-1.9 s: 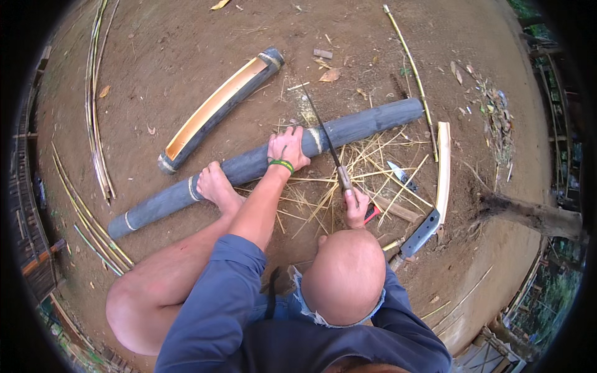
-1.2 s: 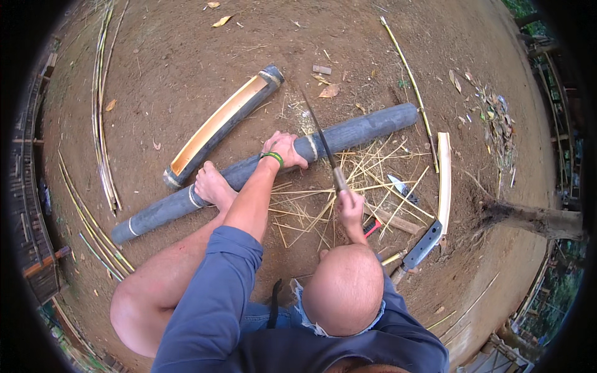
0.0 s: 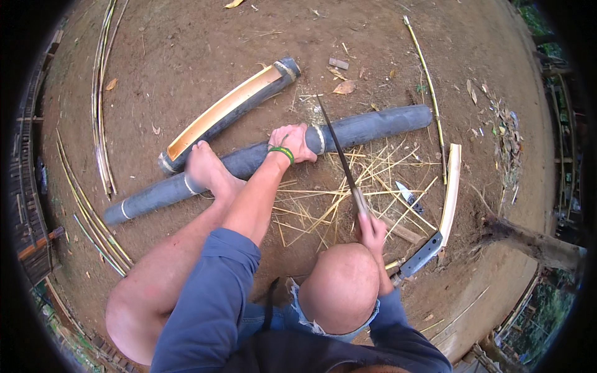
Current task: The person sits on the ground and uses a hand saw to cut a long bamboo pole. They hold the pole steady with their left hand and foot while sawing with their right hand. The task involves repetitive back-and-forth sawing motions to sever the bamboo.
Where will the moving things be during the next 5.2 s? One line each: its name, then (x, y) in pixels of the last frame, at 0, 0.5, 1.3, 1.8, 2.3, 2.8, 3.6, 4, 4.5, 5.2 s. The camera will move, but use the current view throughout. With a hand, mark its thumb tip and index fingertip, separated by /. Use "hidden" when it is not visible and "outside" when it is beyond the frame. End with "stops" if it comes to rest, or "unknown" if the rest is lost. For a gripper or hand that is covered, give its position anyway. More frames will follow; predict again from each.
hand saw with wooden handle: (346, 168) (356, 189) (346, 179) (334, 128) (344, 154) (337, 125) (346, 164) (350, 182) (332, 127) (362, 145)
right hand: (360, 212)/(356, 228) (367, 236)/(363, 247) (358, 228)/(354, 233) (342, 157)/(341, 171) (358, 192)/(356, 207) (347, 151)/(346, 166) (357, 203)/(354, 216) (363, 226)/(359, 238) (344, 160)/(342, 175) (376, 198)/(369, 214)

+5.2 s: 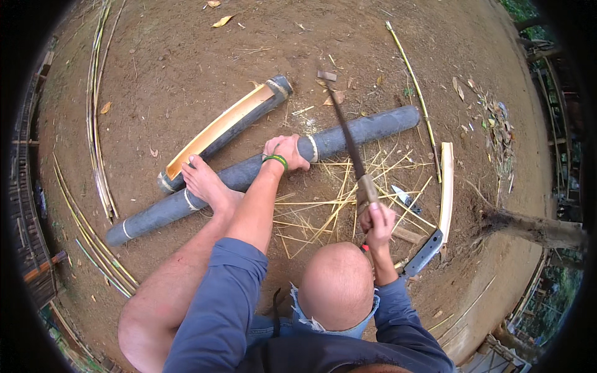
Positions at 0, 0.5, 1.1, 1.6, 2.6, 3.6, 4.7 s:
hand saw with wooden handle: (354, 155) (336, 169) (349, 191) (338, 168) (319, 135) (371, 186) (343, 169)
long dark bamboo pole: (262, 168) (261, 163) (260, 161) (259, 160) (261, 161) (273, 191) (270, 174)
left hand: (306, 167)/(297, 143) (304, 162)/(295, 136) (303, 158)/(290, 137) (304, 158)/(292, 134) (305, 161)/(294, 140) (318, 188)/(308, 165) (305, 177)/(299, 147)
right hand: (372, 204)/(367, 220) (354, 210)/(352, 226) (369, 231)/(367, 244) (355, 208)/(351, 217) (333, 159)/(334, 172) (379, 242)/(375, 253) (353, 206)/(351, 214)

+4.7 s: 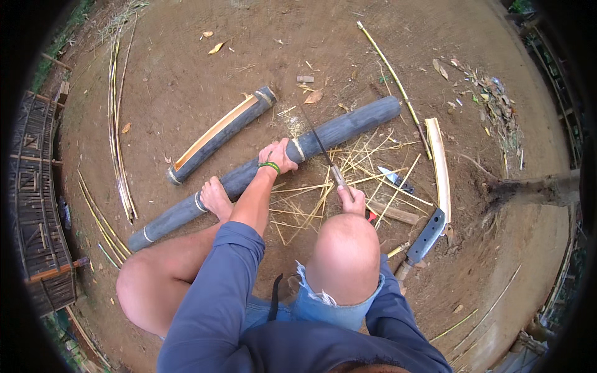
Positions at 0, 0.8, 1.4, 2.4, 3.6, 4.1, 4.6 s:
hand saw with wooden handle: (326, 155) (314, 161) (317, 170) (326, 181) (315, 163) (322, 184) (332, 189)
long dark bamboo pole: (264, 168) (253, 179) stops
left hand: (295, 168)/(288, 143) (283, 176)/(274, 150) (299, 148)/(287, 145) (301, 148)/(289, 145) (300, 146)/(288, 146) (297, 150)/(285, 150) (301, 146)/(288, 148)
right hand: (339, 187)/(340, 197) (331, 195)/(331, 205) (334, 206)/(337, 220) (344, 219)/(347, 234) (331, 197)/(336, 209) (342, 226)/(345, 237) (349, 230)/(351, 243)

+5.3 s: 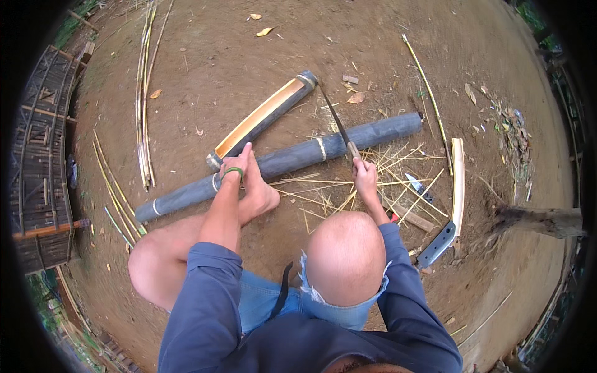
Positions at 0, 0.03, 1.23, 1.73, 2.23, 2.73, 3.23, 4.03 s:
left hand: (247, 146)/(233, 160) (250, 146)/(237, 159) (268, 176)/(253, 151) (266, 178)/(250, 149) (324, 163)/(315, 140) (327, 164)/(318, 143) (327, 163)/(318, 142) (269, 129)/(253, 100)
right hand: (356, 157)/(356, 172) (357, 157)/(356, 172) (358, 150)/(358, 164) (355, 157)/(351, 163) (359, 170)/(358, 184) (357, 158)/(358, 174) (354, 156)/(355, 171) (361, 164)/(362, 181)

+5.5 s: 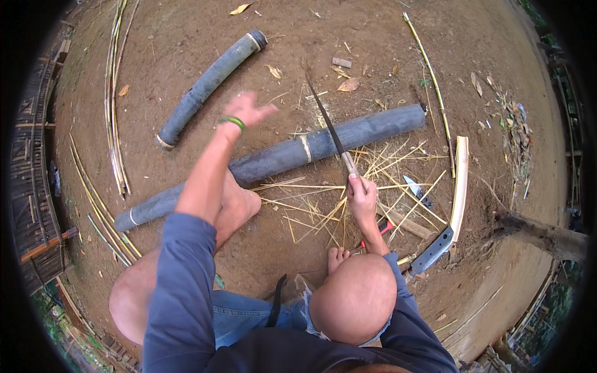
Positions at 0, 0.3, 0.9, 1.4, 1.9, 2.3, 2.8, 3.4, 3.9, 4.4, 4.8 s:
hand saw with wooden handle: (338, 144) (339, 146) (350, 179) (355, 188) (357, 197) (352, 179) (349, 175) (359, 198) (362, 203) (339, 140) (336, 138)
short bamboo section with cut-open side: (209, 84) (184, 73) stops
left hand: (275, 110)/(255, 94) (309, 164)/(299, 136) (305, 164)/(296, 138) (307, 164)/(298, 137) (306, 165)/(298, 138) (306, 161)/(297, 136) (305, 163)/(297, 136) (305, 164)/(296, 136) (306, 162)/(299, 134) (263, 155)/(263, 135) (255, 169)/(249, 134)
right hand: (353, 174)/(352, 194) (352, 179)/(352, 196) (367, 225)/(365, 236) (369, 235)/(366, 247) (370, 240)/(366, 246) (366, 218)/(362, 228) (366, 216)/(363, 231) (376, 242)/(370, 248) (375, 244)/(370, 248) (355, 165)/(354, 185) (350, 166)/(350, 184)

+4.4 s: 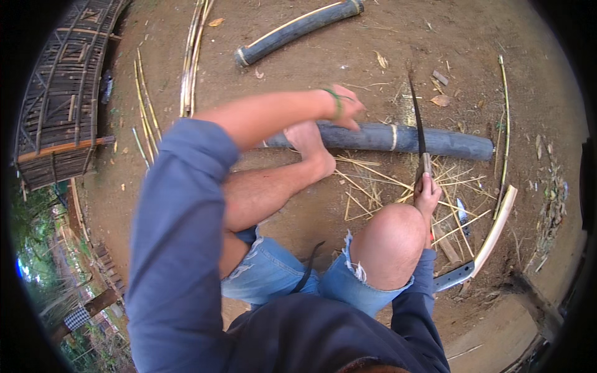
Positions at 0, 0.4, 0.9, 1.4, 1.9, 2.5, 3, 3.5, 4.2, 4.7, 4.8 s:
hand saw with wooden handle: (422, 145) (420, 141) (420, 197) (419, 179) (420, 176) (422, 199) (423, 194) (423, 188) (420, 176) (419, 179) (422, 134)
left hand: (354, 130)/(357, 112) (340, 140)/(343, 106) (377, 154)/(379, 127) (377, 149)/(377, 125) (378, 145)/(377, 120) (378, 151)/(378, 126) (379, 150)/(379, 125) (379, 148)/(379, 124) (378, 143)/(376, 118) (376, 144)/(376, 121) (381, 146)/(381, 122)
right hand: (427, 172)/(420, 188) (423, 171)/(417, 186) (419, 244)/(412, 251) (422, 222)/(415, 232) (423, 217)/(414, 229) (421, 249)/(414, 262) (424, 239)/(415, 252) (422, 234)/(413, 242) (420, 213)/(412, 222) (420, 224)/(411, 230) (422, 162)/(417, 176)

